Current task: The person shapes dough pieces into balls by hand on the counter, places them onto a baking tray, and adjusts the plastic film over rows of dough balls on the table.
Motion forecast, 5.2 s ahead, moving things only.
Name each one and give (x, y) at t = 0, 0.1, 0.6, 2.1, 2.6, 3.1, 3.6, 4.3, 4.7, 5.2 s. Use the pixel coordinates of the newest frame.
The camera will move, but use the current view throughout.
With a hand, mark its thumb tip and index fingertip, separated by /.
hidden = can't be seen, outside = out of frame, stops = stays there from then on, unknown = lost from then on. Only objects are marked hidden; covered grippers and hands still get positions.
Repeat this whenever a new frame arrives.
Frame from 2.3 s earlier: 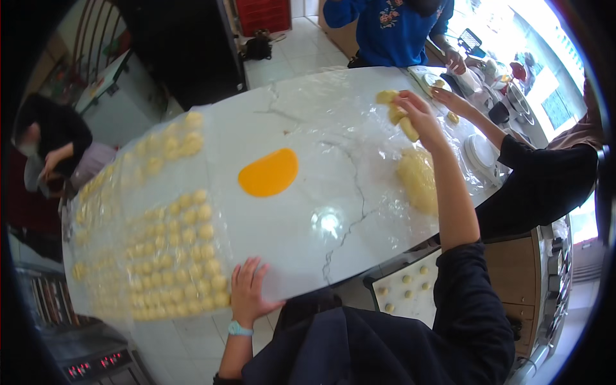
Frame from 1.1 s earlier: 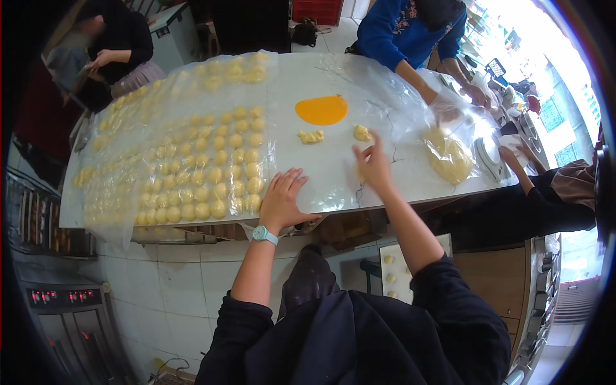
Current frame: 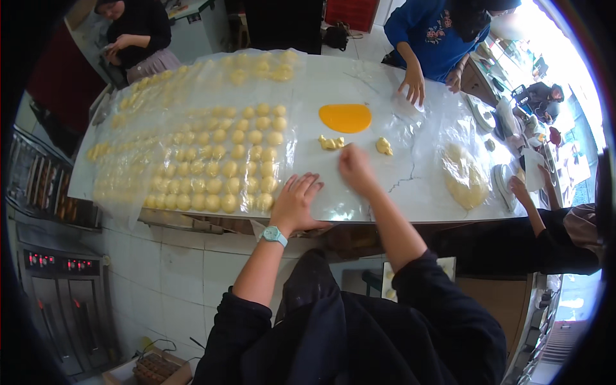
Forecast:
yellow dough piece: (348, 164) (338, 197) hidden (350, 194) (372, 196) (377, 194) (389, 312) hidden hidden hidden
left hand: (327, 221)/(319, 184) (321, 223)/(313, 185) (325, 221)/(317, 183) (322, 220)/(313, 183) (325, 220)/(316, 182) (325, 219)/(319, 181) (304, 209)/(307, 177) (308, 215)/(305, 181) (323, 220)/(317, 182) (325, 221)/(318, 183)
right hand: (341, 170)/(343, 165) (334, 201)/(338, 196) (359, 166)/(364, 163) (339, 189)/(343, 179) (361, 189)/(366, 183) (366, 195)/(374, 175) (390, 311)/(393, 308) (427, 271)/(424, 273) (381, 144)/(380, 137) (384, 145)/(385, 140)

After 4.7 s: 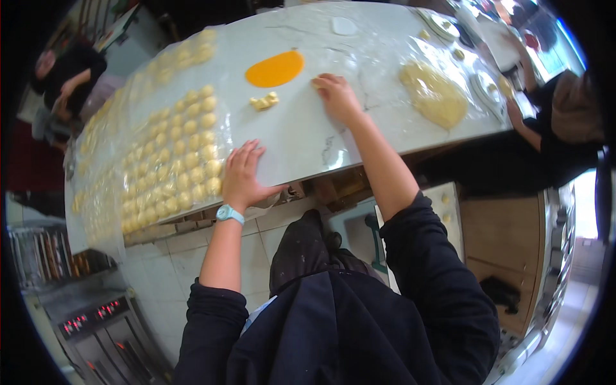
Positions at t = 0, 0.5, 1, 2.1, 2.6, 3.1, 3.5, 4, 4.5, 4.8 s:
yellow dough piece: (319, 86) (327, 88) (367, 31) (292, 157) (296, 147) (300, 135) (300, 135) (300, 135) (300, 135) (319, 140)
left hand: (283, 183)/(262, 146) (284, 183)/(263, 147) (283, 185)/(262, 148) (280, 189)/(256, 155) (282, 185)/(261, 151) (278, 178)/(259, 145) (286, 177)/(264, 141) (296, 179)/(274, 136) stops
right hand: (321, 83)/(318, 76) (326, 83)/(326, 77) (362, 26)/(357, 23) (284, 157)/(290, 153) (315, 139)/(317, 134) (343, 159)/(338, 136) (284, 303)/(276, 296) (283, 297)/(282, 296) (323, 236)/(317, 230) (317, 133)/(310, 124)

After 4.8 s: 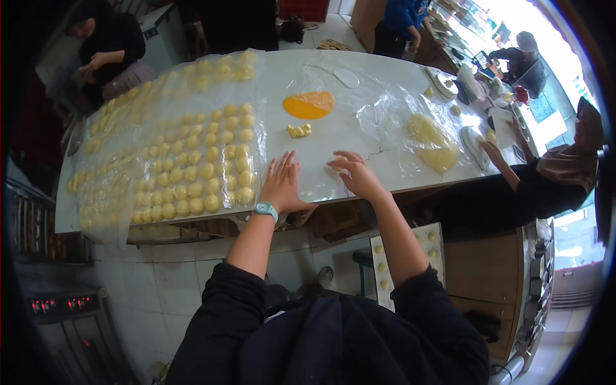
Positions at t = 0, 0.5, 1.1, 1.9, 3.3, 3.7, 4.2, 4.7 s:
yellow dough piece: (344, 170) (330, 174) (333, 169) (338, 163) (351, 165) (339, 162) (382, 278) (411, 275)
left hand: (315, 203)/(297, 160) (305, 206)/(290, 167) (309, 204)/(297, 165) (304, 207)/(292, 168) (306, 208)/(295, 168) (300, 207)/(292, 168) (287, 201)/(281, 162) (285, 199)/(280, 162)
right hand: (341, 165)/(337, 157) (321, 175)/(322, 167) (337, 140)/(341, 136) (337, 169)/(342, 144) (344, 164)/(347, 158) (337, 167)/(340, 150) (383, 277)/(380, 271) (408, 276)/(416, 275)

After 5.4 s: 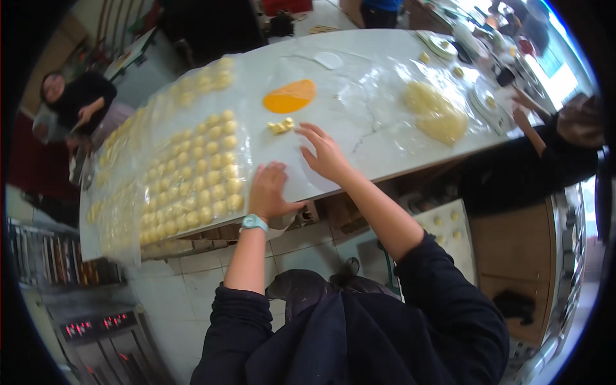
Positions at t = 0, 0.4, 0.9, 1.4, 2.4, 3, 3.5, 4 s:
yellow dough piece: (280, 126) (330, 148) (344, 162) (336, 162) (320, 161) (347, 156) (336, 150) hidden
left hand: (303, 198)/(283, 169) (310, 201)/(287, 176) (311, 200)/(287, 175) (315, 197)/(291, 173) (311, 201)/(285, 175) (312, 197)/(287, 173) stops
right hand: (302, 146)/(296, 130) (322, 149)/(321, 143) (334, 162)/(339, 158) (330, 131)/(333, 127) (317, 159)/(311, 143) (340, 153)/(339, 144) (341, 149)/(338, 125) (330, 129)/(329, 119)

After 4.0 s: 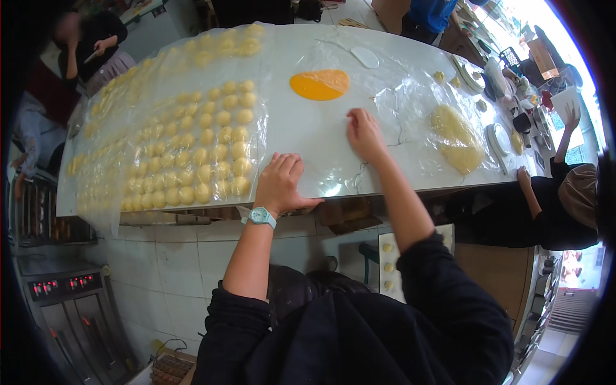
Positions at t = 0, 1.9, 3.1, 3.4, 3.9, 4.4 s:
yellow dough piece: hidden (401, 284) (450, 271) (450, 271) hidden hidden
yellow dough piece: (439, 77) (439, 77) (439, 77) (439, 77) (439, 77) (428, 85)
yellow dough piece: (455, 82) (455, 82) (455, 82) (455, 82) (455, 82) (436, 86)
left hand: (320, 197)/(300, 162) (279, 182)/(269, 157) (288, 191)/(279, 166) (307, 198)/(294, 172) (310, 207)/(295, 177) (302, 215)/(286, 183)
right hand: (349, 128)/(350, 118) (408, 283)/(405, 280) (455, 239)/(459, 237) (575, 251)/(574, 227) (523, 115)/(526, 107) (420, 88)/(432, 81)

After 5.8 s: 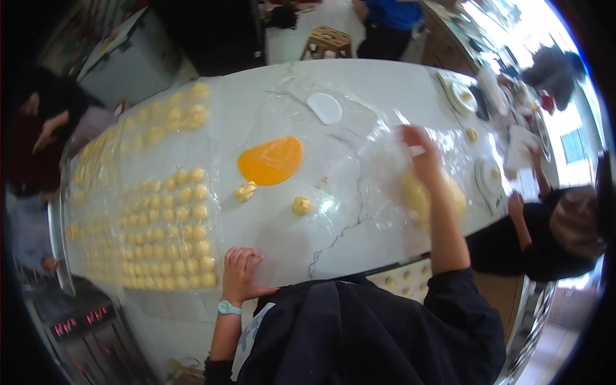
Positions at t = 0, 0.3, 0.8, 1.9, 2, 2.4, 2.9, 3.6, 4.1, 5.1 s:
yellow dough piece: (471, 134) (476, 143) (498, 114) (314, 238) hidden hidden hidden (303, 245) stops
left hand: (278, 282)/(260, 254) (279, 289)/(261, 259) (280, 283)/(264, 252) (290, 275)/(269, 244) stops
right hand: (405, 142)/(403, 127) (471, 129)/(478, 128) (504, 108)/(506, 104) (312, 227)/(318, 225) (293, 216)/(299, 214) (287, 221)/(293, 220) (289, 247)/(293, 246) (302, 235)/(313, 219) (294, 222)/(298, 218) (301, 233)/(315, 221)

